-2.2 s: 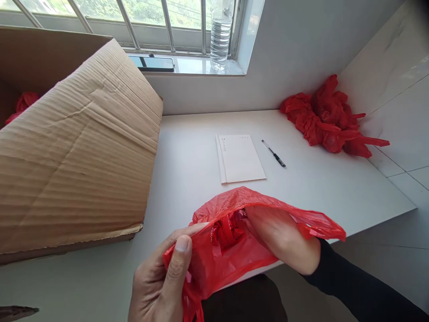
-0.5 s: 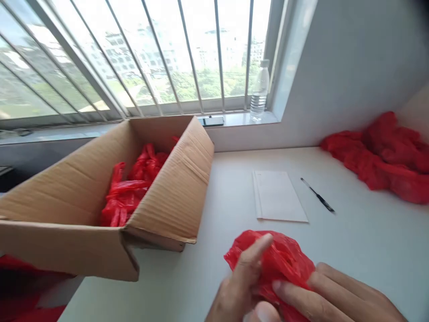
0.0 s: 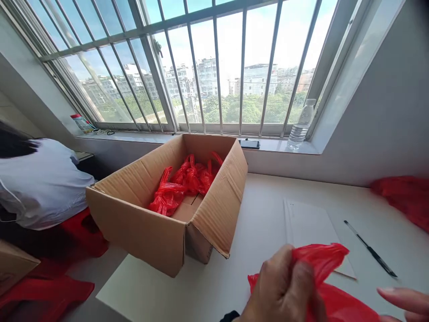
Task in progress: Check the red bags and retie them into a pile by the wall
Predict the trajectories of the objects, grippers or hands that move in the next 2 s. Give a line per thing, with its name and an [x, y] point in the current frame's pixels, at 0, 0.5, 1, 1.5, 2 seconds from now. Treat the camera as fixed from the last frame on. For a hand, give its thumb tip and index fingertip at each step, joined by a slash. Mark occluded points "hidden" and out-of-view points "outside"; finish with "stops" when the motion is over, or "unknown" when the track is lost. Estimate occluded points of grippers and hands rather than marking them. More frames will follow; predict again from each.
red plastic bag: hidden [324, 304] [325, 308] [324, 305] [313, 299]

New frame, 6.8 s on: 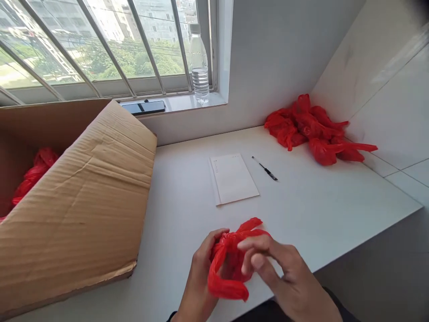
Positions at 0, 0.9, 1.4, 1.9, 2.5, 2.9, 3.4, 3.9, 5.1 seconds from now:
red plastic bag: [231, 259] [229, 264] [231, 259] [227, 258] [229, 244] [227, 240] [222, 257] [231, 254] [207, 272]
left hand: [237, 254]/[232, 233] [220, 264]/[224, 255] [223, 257]/[226, 252] [203, 245]/[202, 241] [200, 224]/[189, 207] [206, 216]/[202, 202] [215, 218]/[213, 212] [189, 218]/[196, 219] [174, 275]/[180, 253]
right hand: [249, 264]/[237, 253] [242, 252]/[239, 248] [249, 252]/[248, 247] [264, 236]/[262, 227] [276, 221]/[270, 227] [265, 251]/[262, 245] [235, 237]/[223, 243] [244, 226]/[243, 239] [232, 245]/[225, 244]

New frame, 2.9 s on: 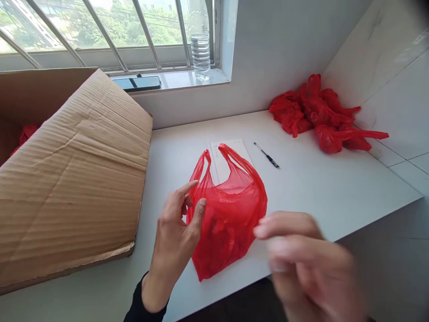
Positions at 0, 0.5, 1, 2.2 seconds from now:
red plastic bag: [225, 224] [219, 240] [229, 238] [203, 254]
left hand: [203, 201]/[199, 186] [213, 203]/[211, 197] [185, 201]/[192, 202] [168, 258]/[175, 236]
right hand: [265, 235]/[264, 229] [232, 221]/[220, 226] [243, 210]/[241, 223] [229, 228]/[222, 228]

